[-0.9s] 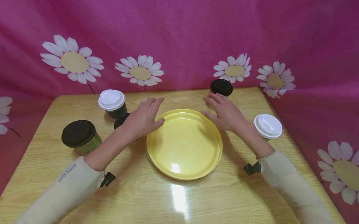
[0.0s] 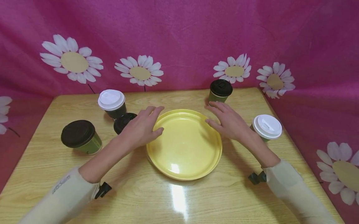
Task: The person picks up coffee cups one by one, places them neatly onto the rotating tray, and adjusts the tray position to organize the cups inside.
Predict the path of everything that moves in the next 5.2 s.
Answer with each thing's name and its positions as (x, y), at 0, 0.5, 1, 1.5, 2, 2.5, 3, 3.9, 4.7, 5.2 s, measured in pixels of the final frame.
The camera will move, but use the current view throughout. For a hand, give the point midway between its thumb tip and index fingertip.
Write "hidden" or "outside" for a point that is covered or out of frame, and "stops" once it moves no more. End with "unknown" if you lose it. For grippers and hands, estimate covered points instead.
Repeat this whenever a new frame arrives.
left hand: (166, 117) (163, 121) (163, 125) (158, 129) (148, 127) (139, 131) (130, 133) (125, 135) (123, 136) (122, 134)
right hand: (207, 114) (207, 120) (207, 126) (207, 132) (207, 139) (207, 144) (207, 151) (208, 157) (208, 165) (207, 165)

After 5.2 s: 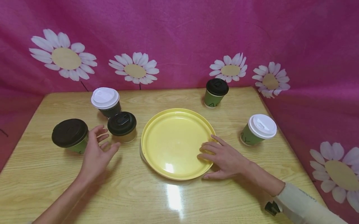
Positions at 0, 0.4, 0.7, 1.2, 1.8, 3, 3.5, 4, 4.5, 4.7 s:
brown paper coffee cup with black lid: (123, 126) (123, 126) (123, 126) (123, 126) (123, 127) (123, 126) (124, 126) (128, 128) (136, 132) (138, 133)
left hand: (116, 133) (115, 132) (118, 132) (121, 130) (125, 128) (127, 126) (128, 127) (133, 129) (140, 133) (142, 134)

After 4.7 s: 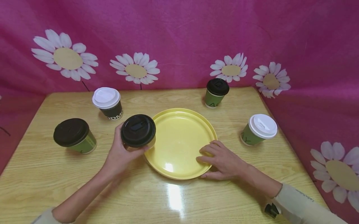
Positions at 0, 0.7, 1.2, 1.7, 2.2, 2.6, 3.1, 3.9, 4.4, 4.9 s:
brown paper coffee cup with black lid: (139, 133) (153, 137) (158, 142) (161, 143) (164, 147) (166, 150) (169, 153) stops
left hand: (143, 134) (155, 137) (160, 143) (164, 145) (166, 148) (168, 151) (170, 154) (171, 158) stops

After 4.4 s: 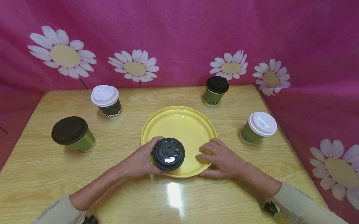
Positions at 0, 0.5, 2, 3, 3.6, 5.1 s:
left hand: (170, 155) (171, 155) (170, 149) (177, 158) (178, 161) (176, 156)

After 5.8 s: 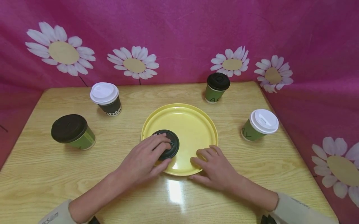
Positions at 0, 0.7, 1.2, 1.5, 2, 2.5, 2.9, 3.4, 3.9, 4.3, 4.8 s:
brown paper coffee cup with black lid: (165, 145) (162, 142) (161, 142) (160, 140) stops
left hand: (173, 152) (170, 149) (169, 146) (168, 144) stops
right hand: (193, 167) (188, 170) (187, 171) (186, 171) (185, 171) (188, 167) (198, 164) (205, 158) stops

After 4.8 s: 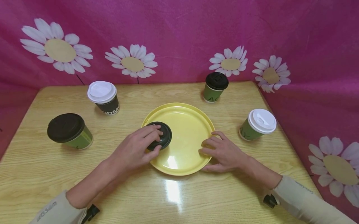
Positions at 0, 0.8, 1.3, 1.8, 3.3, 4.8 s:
brown paper coffee cup with black lid: (158, 138) (157, 135) (157, 134) (157, 133) (156, 129) (157, 126)
left hand: (163, 142) (162, 139) (161, 138) (163, 136) (161, 133) (160, 131)
right hand: (203, 158) (200, 162) (199, 163) (198, 165) (194, 168) (189, 172)

